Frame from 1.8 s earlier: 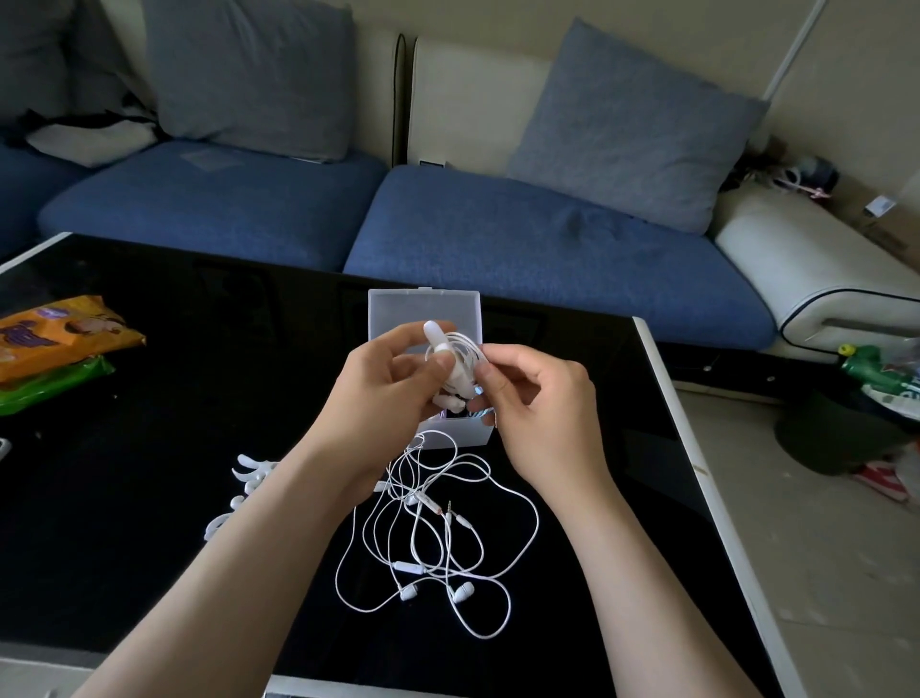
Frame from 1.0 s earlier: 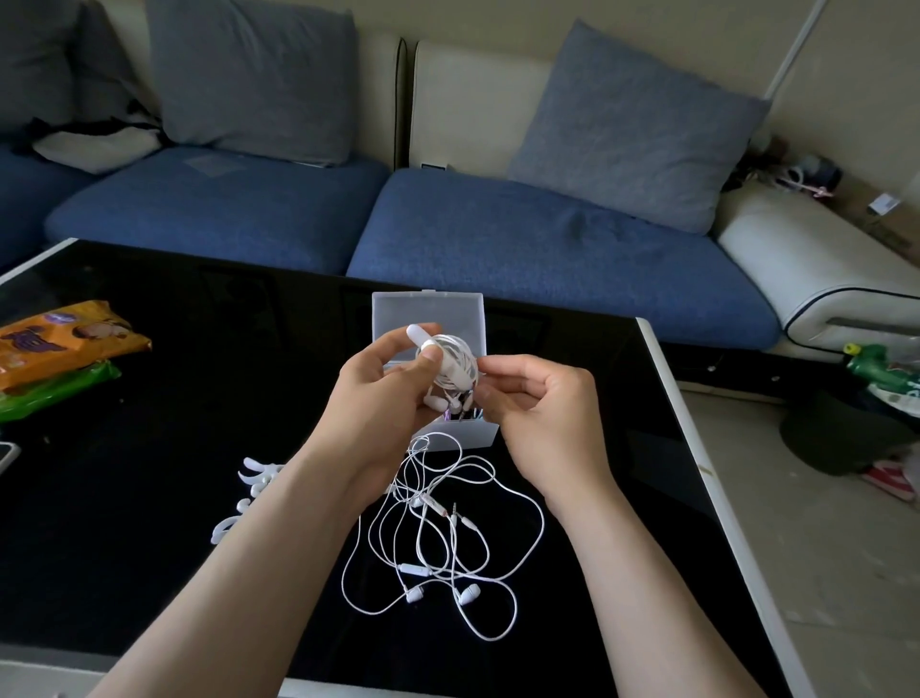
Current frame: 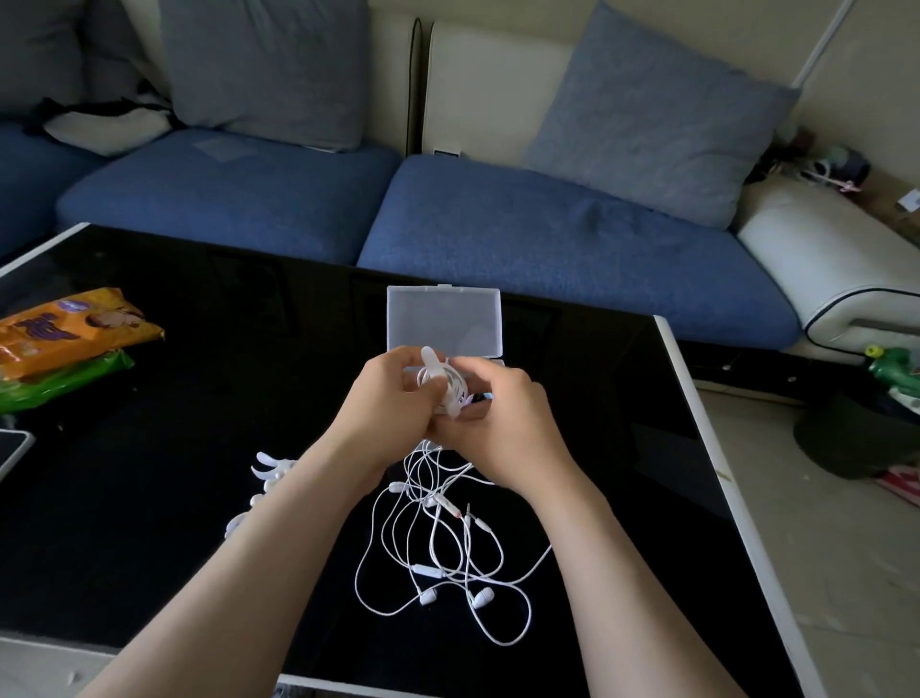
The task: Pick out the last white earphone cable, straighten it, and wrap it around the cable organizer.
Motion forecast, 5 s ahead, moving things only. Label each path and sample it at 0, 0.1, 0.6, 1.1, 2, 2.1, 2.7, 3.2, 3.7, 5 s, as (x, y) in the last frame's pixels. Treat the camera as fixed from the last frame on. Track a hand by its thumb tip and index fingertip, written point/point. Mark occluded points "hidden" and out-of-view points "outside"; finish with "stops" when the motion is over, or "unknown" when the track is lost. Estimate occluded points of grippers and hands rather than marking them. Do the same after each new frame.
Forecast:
coiled white earphones on organizer: (443, 384) (444, 378) (429, 394) (422, 398) (446, 402) stops
white earphones with thicker cable: (474, 547) (474, 547) (474, 547) (474, 547) (474, 547) (474, 547) (485, 531) (523, 486) (552, 463) (559, 502)
white earphones with thinner cable: (411, 538) (411, 538) (411, 538) (411, 538) (411, 538) (411, 538) (424, 501) (455, 500) (419, 539) (380, 544)
left hand: (436, 384)/(448, 365) (428, 397)/(451, 372) (387, 425)/(419, 394) (379, 444)/(415, 411) (423, 528)/(446, 510) (439, 578)/(454, 539) (410, 624)/(431, 556) (441, 553)/(427, 540) (374, 517)/(390, 507) (455, 592)/(479, 559)
right hand: (423, 421)/(432, 379) (424, 406)/(437, 368) (426, 401)/(449, 405) (442, 391)/(440, 403) (517, 472)/(509, 485) (509, 520)/(508, 525) (544, 540)/(526, 562) (589, 428)/(564, 426) (646, 417)/(676, 372) (593, 544)/(607, 557)

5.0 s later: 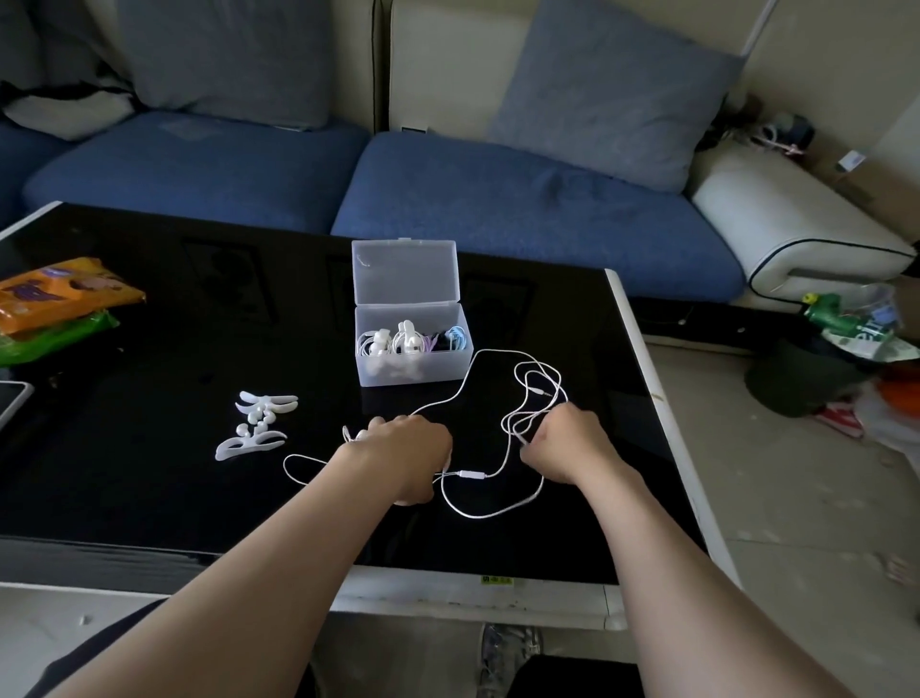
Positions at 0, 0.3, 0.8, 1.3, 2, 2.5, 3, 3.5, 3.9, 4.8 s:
white earphones with thicker cable: (513, 425) (537, 387) (554, 373) (547, 397) (503, 396) (472, 389) (494, 349) (459, 382) (479, 339) (481, 439)
white earphones with thinner cable: (352, 453) (351, 447) (345, 447) (349, 443) (405, 460) (393, 459) (396, 458) (389, 460) (403, 449) (422, 435)
left hand: (419, 491)/(440, 466) (423, 473)/(425, 461) (454, 441)/(429, 443) (518, 434)/(511, 440) (460, 353)/(449, 365) (484, 382)/(469, 393) (408, 383)/(407, 404) (443, 376)/(444, 387) (400, 381)/(400, 392) (439, 391)/(433, 390)
right hand: (538, 450)/(548, 456) (621, 338)/(620, 334) (661, 309)/(660, 303) (626, 303)/(621, 306) (577, 401)/(592, 417) (494, 361)/(466, 345) (588, 294)/(591, 307) (453, 383)/(425, 369) (515, 318)/(500, 324) (457, 376)/(455, 400)

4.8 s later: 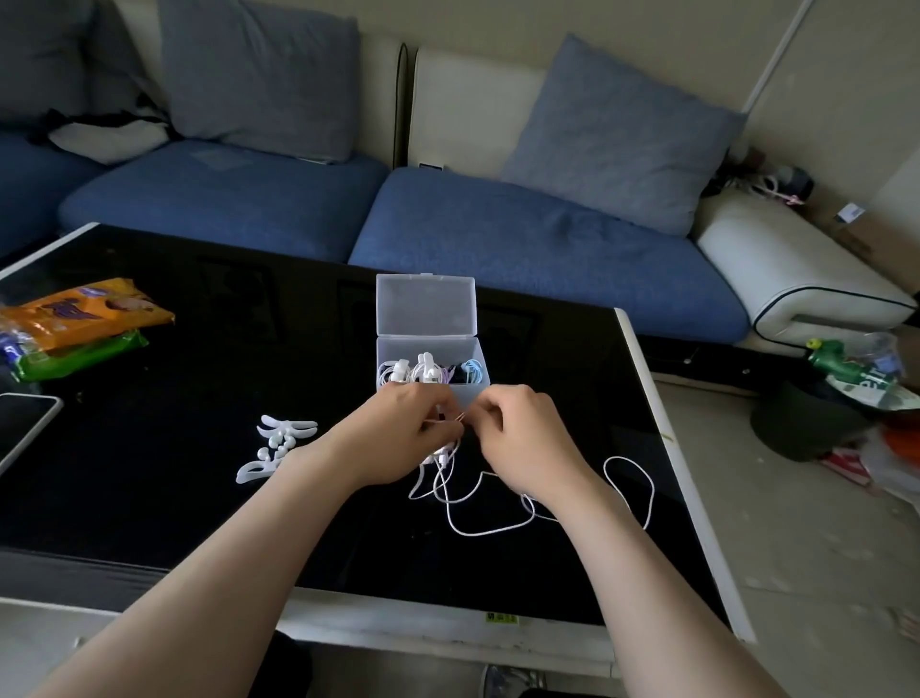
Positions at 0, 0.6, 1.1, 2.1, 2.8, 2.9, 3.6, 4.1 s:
white earphones with thicker cable: (496, 474) (516, 476) (515, 463) (507, 466) (505, 452) (505, 452) (496, 437) (507, 453)
white earphones with thinner cable: (441, 468) (466, 448) (430, 440) (428, 441) (432, 450) (438, 447) (437, 439) (431, 444)
left hand: (460, 425)/(454, 424) (469, 388)/(445, 412) (465, 391)/(461, 400) (465, 388)/(459, 390) (460, 391)/(467, 366) (456, 403)/(450, 355) (437, 395)/(404, 366) (449, 395)/(453, 376)
right hand: (477, 411)/(475, 435) (497, 394)/(487, 401) (473, 399)/(467, 400) (479, 374)/(463, 388) (500, 361)/(486, 368) (503, 357)/(492, 363) (474, 395)/(468, 396) (472, 387)/(466, 390)

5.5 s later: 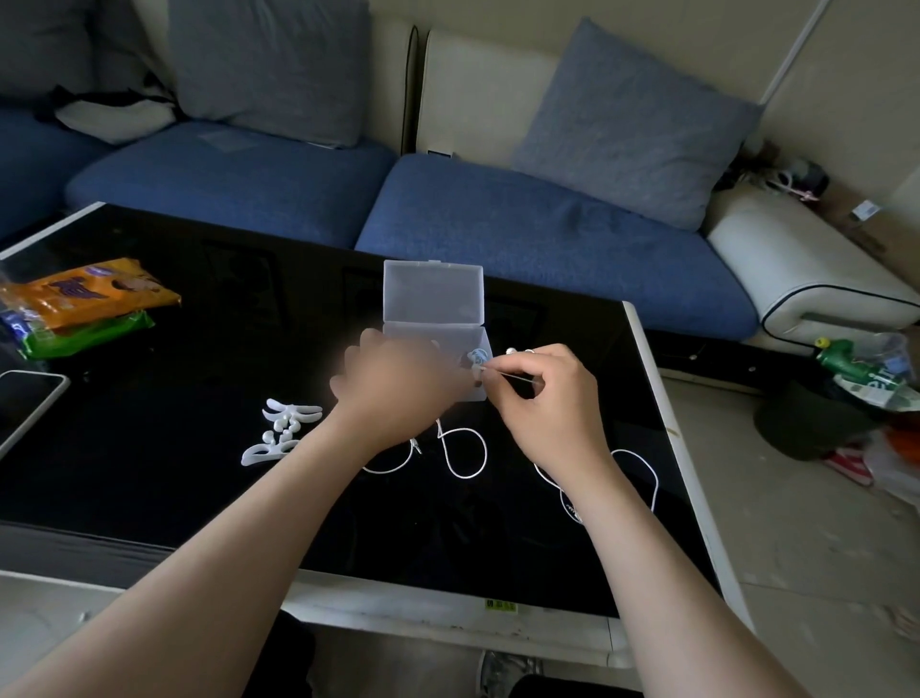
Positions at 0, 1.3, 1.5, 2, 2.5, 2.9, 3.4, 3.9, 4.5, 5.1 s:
white earphones with thicker cable: (528, 432) (536, 447) (534, 443) (469, 413) (497, 381) (489, 389) (464, 395) (487, 381) (440, 377) (480, 401)
white earphones with thinner cable: (436, 443) (425, 481) stops
left hand: (474, 371)/(453, 374) (471, 418)/(475, 439) (472, 396)/(488, 415) (461, 360)/(477, 345) (446, 410)/(473, 421) (480, 392)/(504, 383) (447, 397)/(474, 404) (478, 395)/(499, 408) (437, 353)/(451, 355) (475, 390)/(502, 403)
right hand: (489, 377)/(483, 365) (492, 397)/(502, 393) (510, 374)/(510, 385) (469, 413)/(484, 447) (527, 354)/(523, 374) (497, 405)/(493, 433) (487, 400)/(472, 424) (505, 356)/(502, 357) (448, 409)/(433, 432) (519, 378)/(493, 382)

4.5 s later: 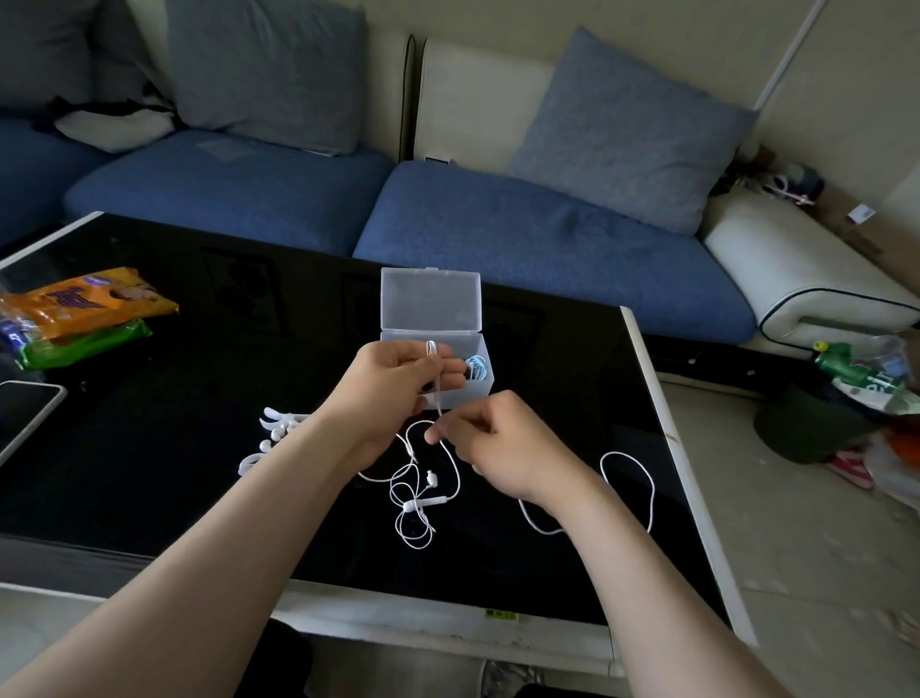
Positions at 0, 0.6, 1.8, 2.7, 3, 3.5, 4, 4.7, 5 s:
white earphones with thicker cable: (437, 386) (477, 409) (481, 404) (480, 412) (486, 392) (466, 395) (487, 393) (473, 401) (480, 392)
left hand: (433, 361)/(448, 363) (472, 398)/(499, 411) (465, 411)/(501, 411) (446, 425)/(481, 429) (474, 398)/(510, 399) (438, 406)/(469, 419) (475, 397)/(513, 398) (445, 418)/(476, 427) (472, 402)/(503, 404)
right hand: (445, 417)/(430, 440) (516, 385)/(490, 390) (524, 382)/(504, 394) (521, 366)/(514, 375) (514, 386)/(497, 403) (479, 395)/(472, 423) (513, 364)/(505, 404) (490, 372)/(490, 404) (516, 357)/(508, 379)

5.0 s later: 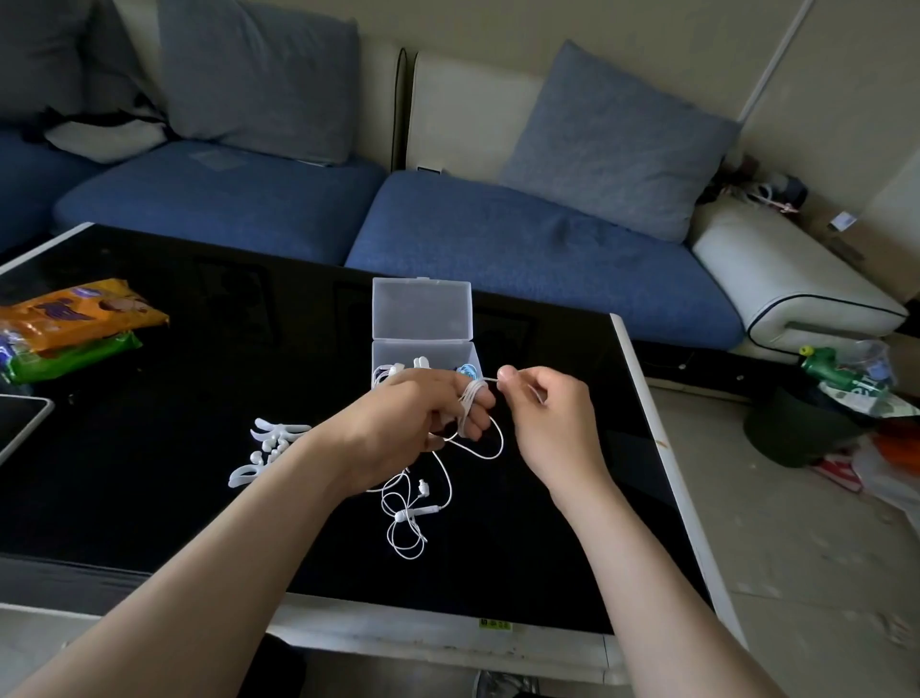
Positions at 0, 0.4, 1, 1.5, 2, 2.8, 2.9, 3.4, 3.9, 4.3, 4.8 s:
white earphones with thicker cable: (470, 402) (454, 373) (449, 399) (444, 402) (435, 394) (432, 385) (429, 385) (423, 379) (404, 377) (328, 376) (322, 368)
left hand: (462, 411)/(492, 413) (453, 364)/(475, 365) (449, 398)/(463, 402) (454, 391)/(467, 398) (426, 379)/(436, 391) (417, 367)/(429, 381) (414, 368)/(426, 380) (410, 359)/(421, 383) (393, 353)/(412, 380) (318, 354)/(333, 373) (314, 347)/(328, 359)
right hand: (505, 366)/(498, 388) (481, 393)/(472, 410) (451, 417)/(454, 393) (448, 403)/(446, 386) (440, 399)/(447, 405) (432, 395)/(434, 397) (426, 393)/(430, 397) (419, 387)/(427, 390) (411, 372)/(407, 392) (342, 445)/(337, 464) (284, 470)/(281, 457)

